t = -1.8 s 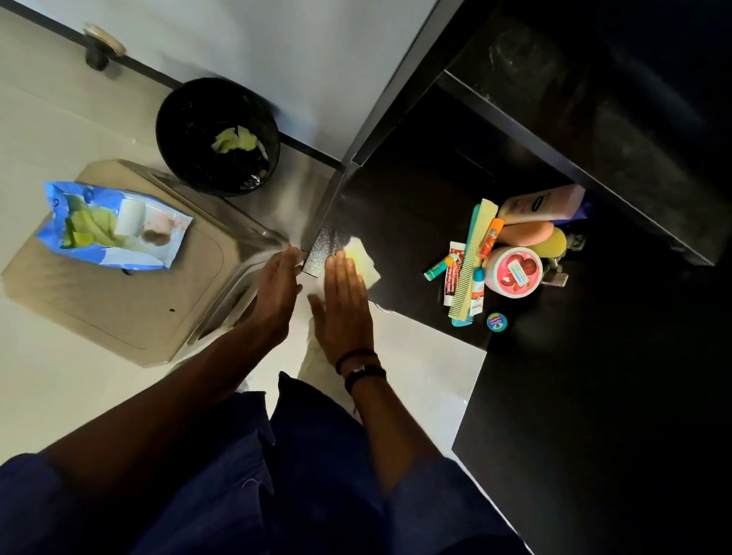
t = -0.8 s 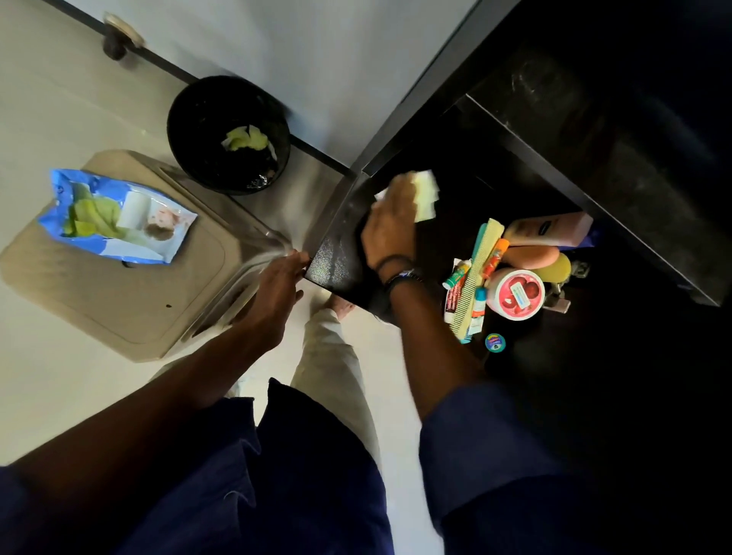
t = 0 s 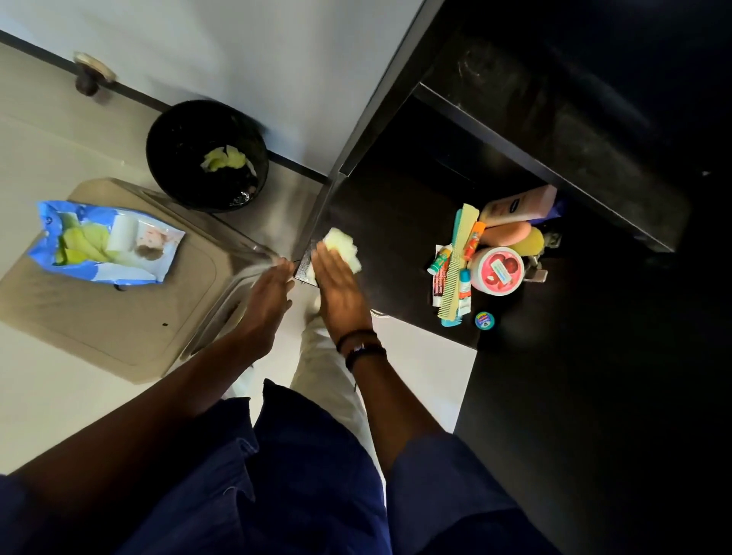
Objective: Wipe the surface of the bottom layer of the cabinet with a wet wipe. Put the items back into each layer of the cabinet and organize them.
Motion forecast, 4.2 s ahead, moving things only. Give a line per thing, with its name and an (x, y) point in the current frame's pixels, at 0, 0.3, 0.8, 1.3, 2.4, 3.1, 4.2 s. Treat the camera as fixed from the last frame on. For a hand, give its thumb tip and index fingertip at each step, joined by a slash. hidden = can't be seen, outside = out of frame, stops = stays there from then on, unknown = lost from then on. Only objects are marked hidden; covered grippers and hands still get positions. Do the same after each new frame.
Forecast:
pale yellow wet wipe: (339, 249) (420, 295) (279, 259) (258, 235) (210, 161) stops
dark blue bottle: (552, 212) (552, 212) (552, 212) (552, 212) (552, 212) (552, 212) (538, 205)
left hand: (286, 262)/(293, 261) (289, 263)/(297, 262) (236, 257)/(250, 259) (190, 235)/(182, 229) (155, 247)/(149, 229) (383, 220)/(388, 198) (512, 223)/(506, 194)
right hand: (340, 290)/(327, 258) (401, 318)/(410, 293) (261, 260)/(258, 247) (203, 208)/(193, 214) (205, 195)/(212, 164) (447, 216)/(470, 204) (507, 246)/(540, 203)

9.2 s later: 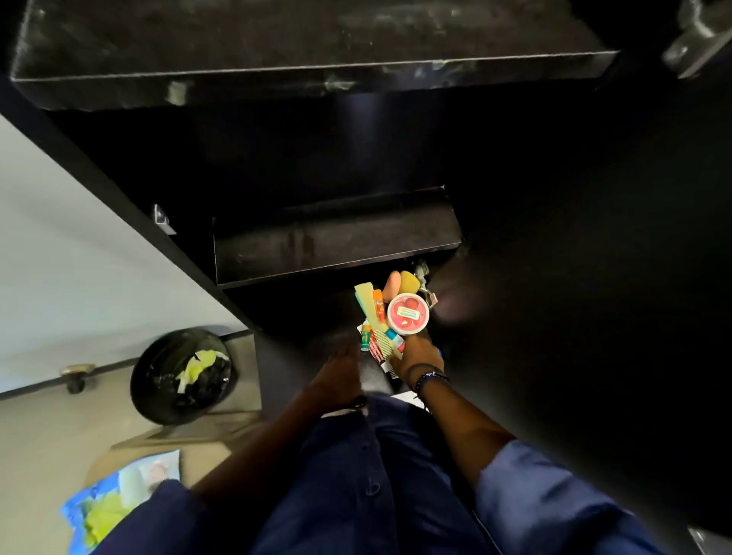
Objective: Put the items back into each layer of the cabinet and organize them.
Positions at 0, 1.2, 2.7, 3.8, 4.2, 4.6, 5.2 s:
cream yellow comb: (374, 320) (368, 327) (340, 333) (334, 207) outside outside outside
teal comb: (390, 336) (386, 339) (363, 328) (356, 157) outside outside outside
left hand: (360, 382)/(355, 336) (362, 371)/(356, 350) (310, 374)/(316, 367) (187, 246)/(182, 180) outside outside outside
right hand: (392, 355)/(405, 343) (379, 356)/(393, 348) (365, 349)/(370, 352) (436, 141)/(450, 123) outside outside outside

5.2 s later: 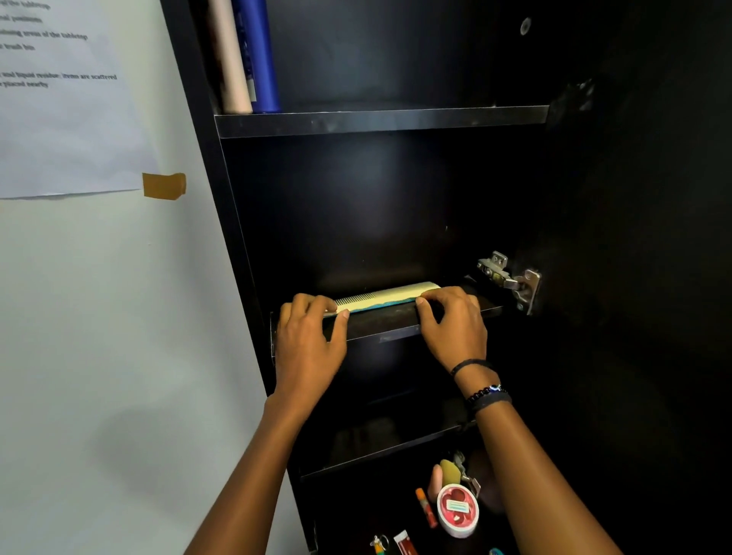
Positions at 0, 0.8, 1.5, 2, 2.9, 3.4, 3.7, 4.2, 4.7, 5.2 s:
round red and white jar: (457, 509) (455, 508) (453, 506) (450, 519) (365, 454) (318, 421) stops
left hand: (344, 312)/(335, 306) (403, 457)/(389, 417) outside/(404, 520) outside/(405, 527) (327, 480)/(352, 483) (317, 508)/(335, 511) (330, 497)/(345, 499) (414, 478)/(411, 479) (443, 493)/(443, 458) (437, 498)/(437, 481)
right hand: (420, 299)/(422, 296) (418, 450)/(421, 432) (459, 549)/(462, 494) (446, 554)/(462, 505) (356, 486)/(375, 427) (312, 452)/(337, 399) (334, 452)/(357, 405) (441, 480)/(440, 466) (454, 489)/(453, 459) (450, 497)/(442, 481)

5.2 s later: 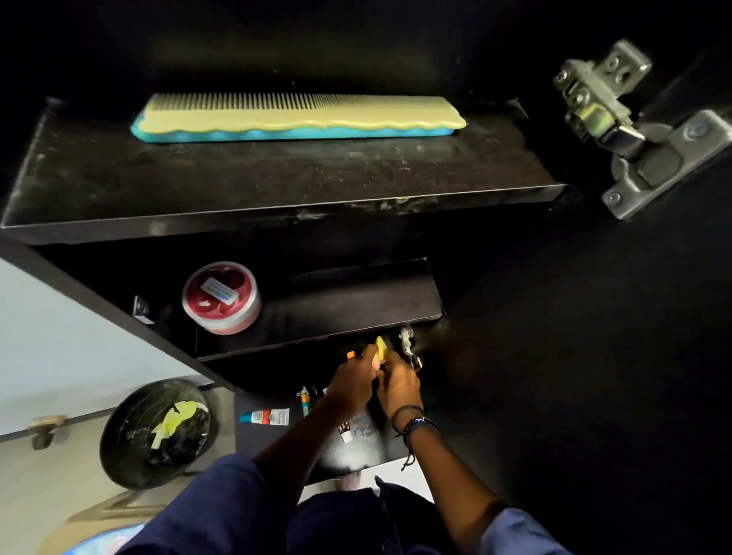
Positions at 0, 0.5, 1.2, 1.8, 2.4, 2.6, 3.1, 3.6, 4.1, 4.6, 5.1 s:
peach pink tube: (375, 362) (372, 363) (325, 382) (289, 301) (276, 270) (274, 269) (265, 267) (271, 276) stops
yellow tube with white cap: (381, 349) (382, 356) (351, 371) (330, 291) (302, 274) (295, 272) stops
small white tube with teal cap: (265, 417) (265, 417) (265, 417) (265, 417) (265, 417) (265, 417) (265, 417) (272, 416) (279, 416) (280, 416) (244, 379)
red and white ointment tube: (344, 429) (344, 429) (344, 429) (344, 429) (344, 429) (344, 429) (344, 429) (344, 429) (335, 410) (333, 411) (313, 329)
left hand: (372, 374)/(377, 356) (372, 373)/(376, 351) (327, 390)/(333, 371) (272, 311)/(286, 284) (265, 280)/(261, 278) (265, 283)/(258, 280) (273, 312)/(272, 259) (286, 432)/(288, 393) (278, 428)/(271, 397) (281, 421)/(275, 405) (238, 396)/(227, 369)
right hand: (385, 376)/(381, 357) (385, 379)/(382, 342) (348, 399)/(343, 359) (329, 311)/(326, 273) (305, 281)/(305, 249) (298, 286)/(304, 240) (298, 310)/(310, 266) (332, 416)/(340, 392) (338, 434)/(345, 421) (337, 429)/(338, 423) (312, 364)/(313, 361)

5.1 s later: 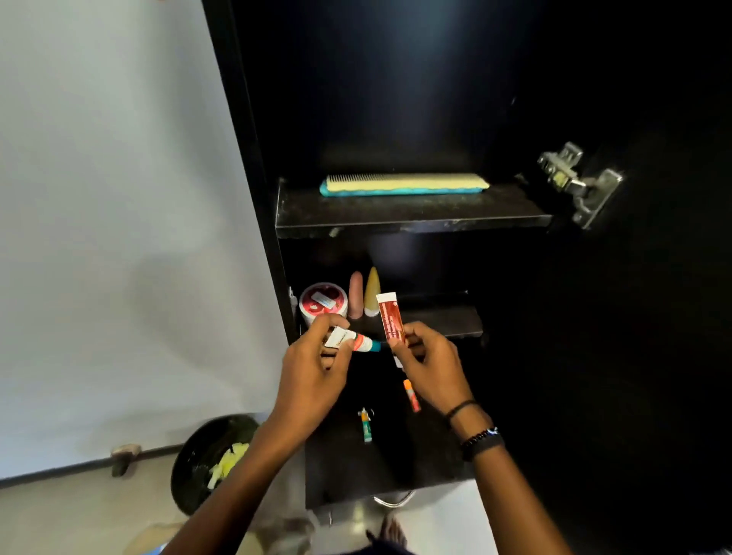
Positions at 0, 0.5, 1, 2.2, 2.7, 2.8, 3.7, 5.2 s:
small white tube with teal cap: (352, 341) (351, 200) (360, 197) (349, 201) stops
red and white ointment tube: (391, 322) (414, 190) (372, 172) (369, 176) (369, 176) (369, 176) hidden hidden
orange glue stick: (412, 396) (412, 396) (412, 396) (412, 396) (412, 396) (412, 396) (409, 419) (378, 159)
small green glue tube: (366, 426) (366, 426) (366, 426) (366, 426) (366, 426) (366, 426) (371, 411) (349, 170)
left hand: (356, 341)/(351, 321) (346, 214)/(346, 202) (341, 209)/(345, 194) (377, 302)/(377, 268) (378, 463)/(379, 422) (378, 477)/(375, 435) (374, 436)/(377, 426) (350, 183)/(340, 105)
right hand: (393, 342)/(393, 341) (426, 213)/(424, 205) (396, 182)/(386, 165) (402, 278)/(408, 258) (422, 447)/(435, 416) (440, 465)/(456, 430) (413, 429)/(412, 419) (377, 176)/(376, 151)

